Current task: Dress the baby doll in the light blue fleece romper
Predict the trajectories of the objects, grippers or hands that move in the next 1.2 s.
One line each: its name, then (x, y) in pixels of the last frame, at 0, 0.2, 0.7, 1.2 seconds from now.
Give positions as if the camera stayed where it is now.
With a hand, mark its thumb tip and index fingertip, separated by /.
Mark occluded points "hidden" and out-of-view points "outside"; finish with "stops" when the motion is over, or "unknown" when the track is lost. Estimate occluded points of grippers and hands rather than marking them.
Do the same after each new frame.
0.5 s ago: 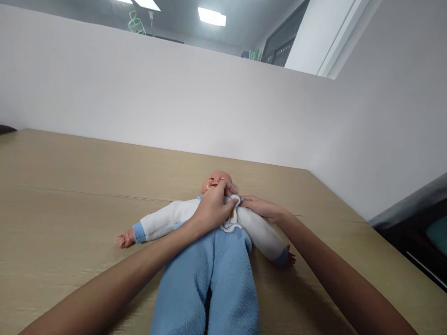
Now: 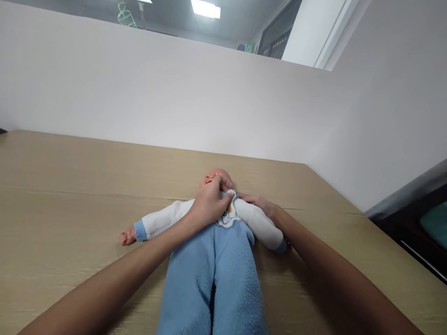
left hand: (230, 194)/(231, 191) (229, 194)/(230, 194) (251, 217)/(258, 200) (248, 170)/(245, 172)
right hand: (239, 202)/(228, 207) (237, 202)/(226, 201) (274, 233)/(262, 211) (283, 245)/(289, 239)

